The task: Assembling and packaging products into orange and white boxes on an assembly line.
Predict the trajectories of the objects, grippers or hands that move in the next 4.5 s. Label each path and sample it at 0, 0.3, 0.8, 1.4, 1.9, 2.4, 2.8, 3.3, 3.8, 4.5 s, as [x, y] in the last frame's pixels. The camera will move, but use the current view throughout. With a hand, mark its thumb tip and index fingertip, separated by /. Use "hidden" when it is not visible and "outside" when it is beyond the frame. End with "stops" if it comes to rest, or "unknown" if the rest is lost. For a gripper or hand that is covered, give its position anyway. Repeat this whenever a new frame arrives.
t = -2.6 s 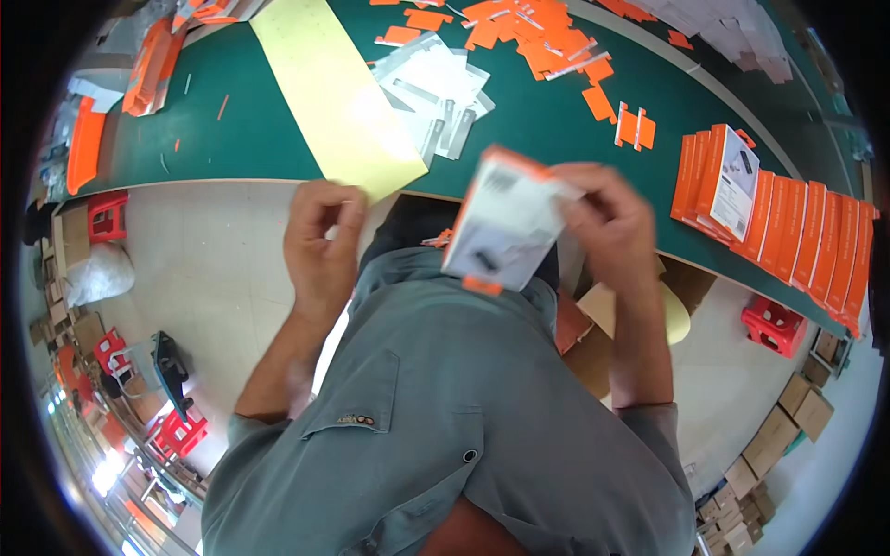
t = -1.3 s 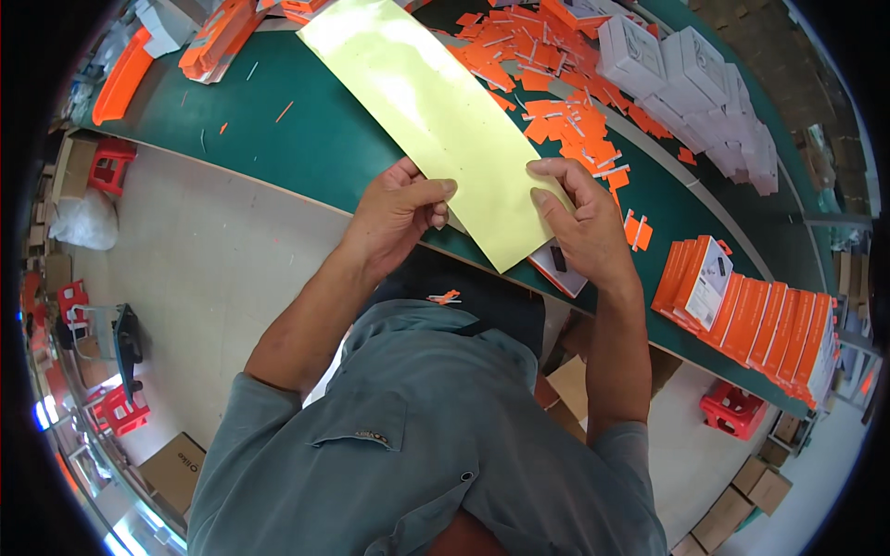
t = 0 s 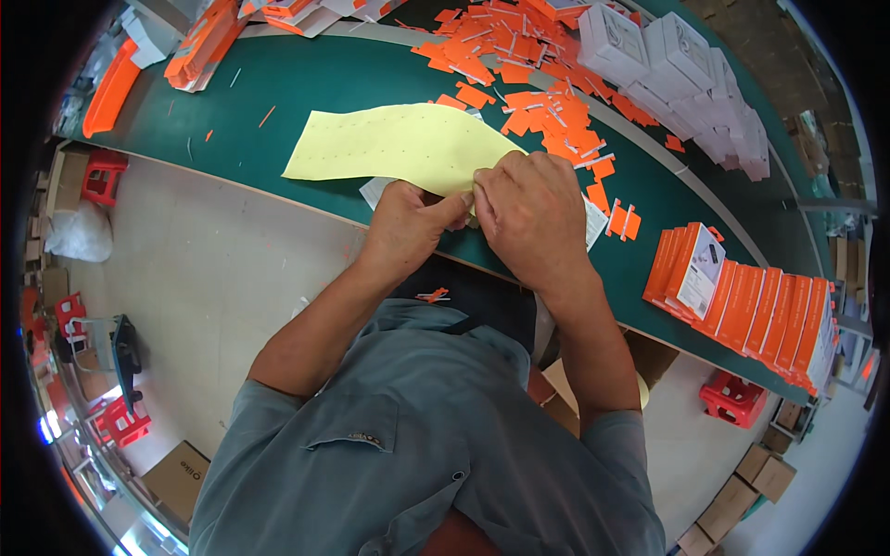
yellow sticker sheet: [410, 145] [422, 143] [388, 128] stops
orange and white product box: [592, 225] [592, 225] [592, 225] [554, 240] [551, 247] [561, 225] [564, 295] [709, 275] stops
white tray with cable: hidden hidden hidden hidden hidden hidden hidden hidden [613, 32] [575, 171]
white paper leaflet: hidden hidden hidden hidden hidden hidden hidden hidden [426, 195] [425, 218]
left hand: [468, 194]/[473, 194] [466, 190]/[469, 188] [482, 231]/[483, 213] [567, 205]/[593, 170] [560, 214]/[595, 187] [560, 279]/[572, 222] [521, 319]/[582, 287] [510, 268]/[554, 220] [400, 255]/[407, 218] [410, 248]/[426, 228]
right hand: [483, 191]/[485, 182] [521, 172]/[522, 168] [605, 193]/[609, 193] [596, 204]/[602, 201] [584, 226]/[596, 205] [586, 236]/[581, 205] [558, 322]/[582, 259] [674, 248]/[716, 242] [592, 47]/[614, 38] [562, 217]/[588, 195]

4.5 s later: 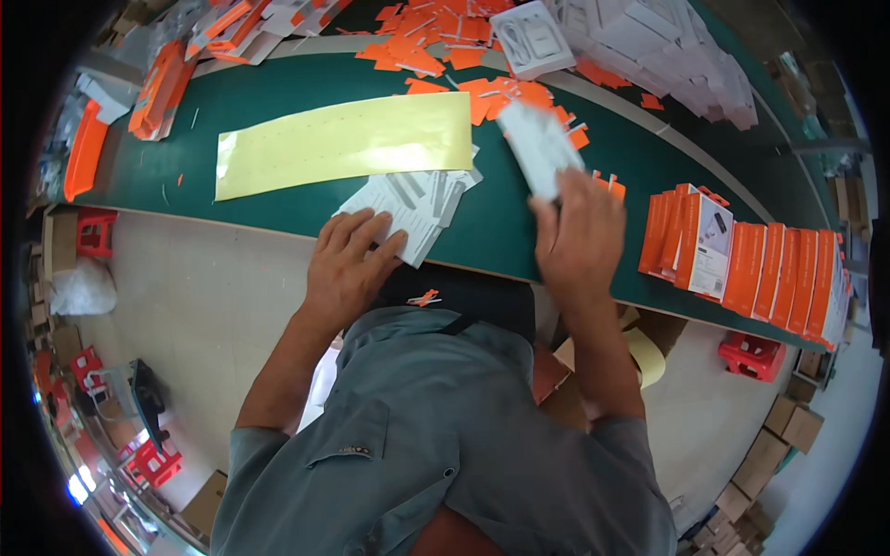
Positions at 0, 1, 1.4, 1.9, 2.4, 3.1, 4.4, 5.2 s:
orange and white product box: hidden hidden hidden hidden hidden hidden [295, 10] [324, 113]
white tray with cable: [542, 150] [503, 200] [498, 204] [498, 204] [498, 204] [498, 204] [470, 218] [496, 226]
white paper leaflet: hidden [495, 190] [494, 204] [564, 115] [525, 56] hidden [520, 56] [520, 56]
white paper leaflet: [399, 222] hidden hidden [504, 211] [505, 214] [512, 219] [466, 225] [493, 231]
left hand: [390, 255]/[401, 233] [496, 233]/[507, 209] [479, 269]/[482, 234] [490, 279]/[500, 238] [488, 286]/[490, 239] [495, 272]/[478, 221] [340, 31]/outside [334, 136]/[377, 112]
right hand: [538, 200]/[560, 174] [523, 199]/[531, 177] [531, 186]/[531, 170] [601, 97]/[601, 88] [550, 33]/[562, 34] [530, 20]/[547, 18] [481, 206]/[482, 171] [493, 267]/[501, 190]

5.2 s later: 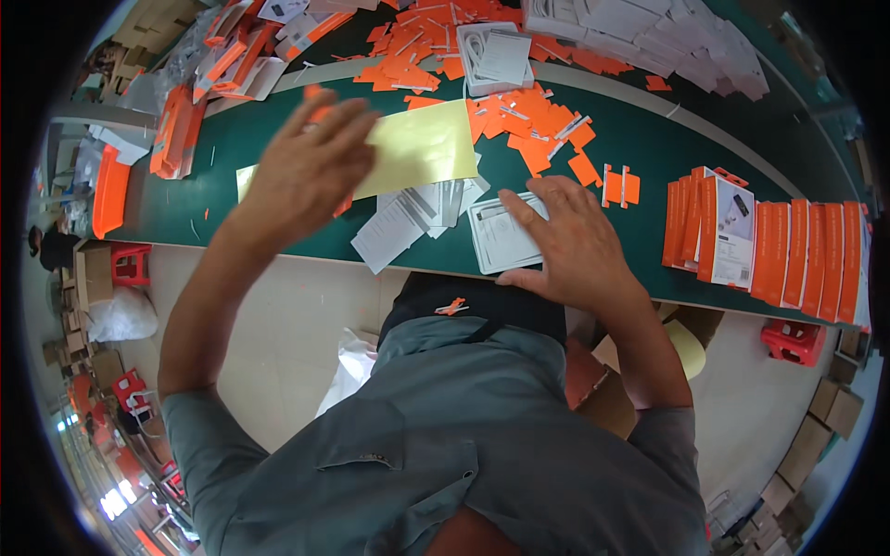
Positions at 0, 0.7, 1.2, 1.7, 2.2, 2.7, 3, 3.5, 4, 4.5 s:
orange and white product box: [323, 146] [434, 203] [468, 240] [478, 260] [469, 327] [470, 335] [469, 341] [471, 346] [469, 346] [501, 264]
white tray with cable: [509, 232] [532, 180] hidden hidden hidden hidden hidden hidden hidden hidden
white paper leaflet: [506, 238] [529, 186] hidden hidden hidden hidden hidden hidden hidden hidden
left hand: [337, 165]/[373, 137] [400, 252]/[404, 158] [425, 274]/[447, 188] [458, 318]/[464, 215] [440, 317]/[433, 275] [448, 312]/[458, 299] [452, 316]/[456, 301] [462, 309]/[467, 304] [455, 322]/[466, 306] [330, 226]/[345, 213]
right hand: [510, 274]/[509, 196] [523, 224]/[549, 152] [493, 278]/[496, 190] [493, 296]/[510, 228] [493, 314]/[507, 270] [504, 315]/[508, 298] [503, 316]/[504, 303] [501, 313]/[498, 305] [506, 319]/[496, 310] [485, 162]/[473, 131]

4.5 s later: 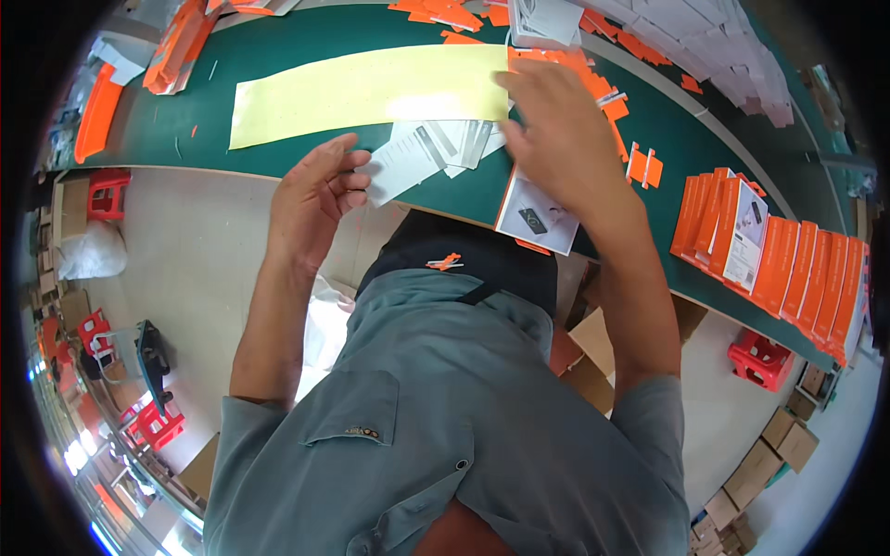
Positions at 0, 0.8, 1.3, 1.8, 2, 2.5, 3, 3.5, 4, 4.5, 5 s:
yellow sticker sheet: [370, 88] [366, 86] [370, 100] [372, 95] [380, 90] [366, 101] [369, 106] [364, 93] stops
left hand: [334, 147]/[352, 138] [404, 179]/[406, 158] [371, 116]/[391, 120] [373, 119]/[387, 120] [377, 123]/[387, 122] [408, 134]/[415, 131] [420, 131]/[424, 130] [410, 167]/[417, 167] [554, 159]/[569, 113] [549, 162]/[573, 115] [536, 191]/[572, 153]
right hand: [521, 109]/[516, 75] [493, 99]/[482, 86] [511, 108]/[492, 86] [490, 122]/[477, 94] [442, 119]/[431, 95] [429, 120]/[426, 105] [441, 117]/[442, 110] [599, 121]/[600, 114] [591, 145]/[595, 139] [580, 163]/[584, 144] [571, 182]/[577, 144]

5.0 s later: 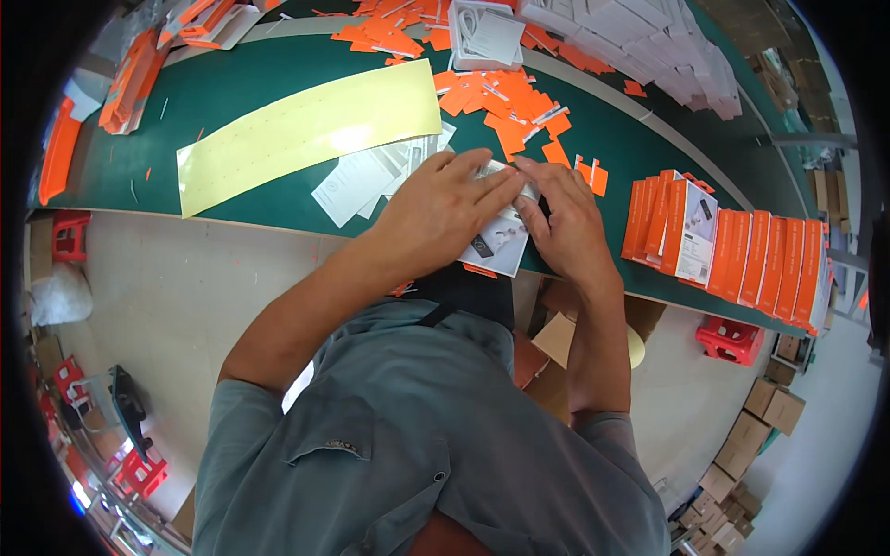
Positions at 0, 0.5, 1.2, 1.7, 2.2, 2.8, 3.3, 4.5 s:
orange and white product box: [498, 227] [498, 209] [707, 232] [711, 240] stops
white tray with cable: [485, 36] [485, 36] [485, 36] [481, 28] [472, 151] [494, 193] [481, 203] [482, 211]
white paper leaflet: [498, 38] [498, 38] [498, 38] hidden hidden [490, 209] [487, 221] [488, 216]
left hand: [483, 215]/[515, 174] [495, 275]/[505, 210] [475, 284]/[501, 206] [425, 254]/[437, 205] [440, 170]/[431, 134] [469, 193]/[463, 152] [461, 226]/[468, 191] [325, 160]/[321, 103]
right hand: [517, 201]/[521, 163] [527, 224]/[526, 182] [682, 231]/[728, 222] [456, 52]/[514, 22] [457, 192]/[510, 131] [463, 246]/[506, 183] [483, 196]/[474, 159] [479, 253]/[490, 176]

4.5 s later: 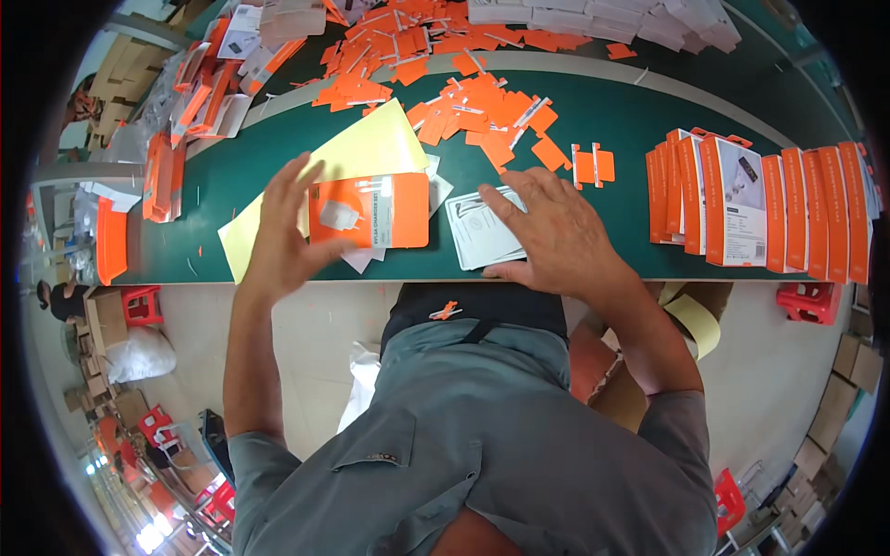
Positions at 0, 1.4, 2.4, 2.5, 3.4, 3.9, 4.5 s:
orange and white product box: [367, 211] [448, 269] [452, 349] [454, 349] [455, 355] [460, 355] [469, 252]
left hand: [335, 217]/[316, 168] [442, 331]/[430, 232] [428, 319]/[427, 307] [427, 319]/[426, 309] [440, 315]/[444, 314] [442, 333]/[452, 317] [364, 272]/[370, 257]
right hand: [498, 269]/[486, 193] [479, 280]/[484, 226] [479, 313]/[482, 303] [478, 313]/[482, 303] [474, 312]/[478, 312] [492, 312]/[489, 313] [513, 213]/[506, 190]

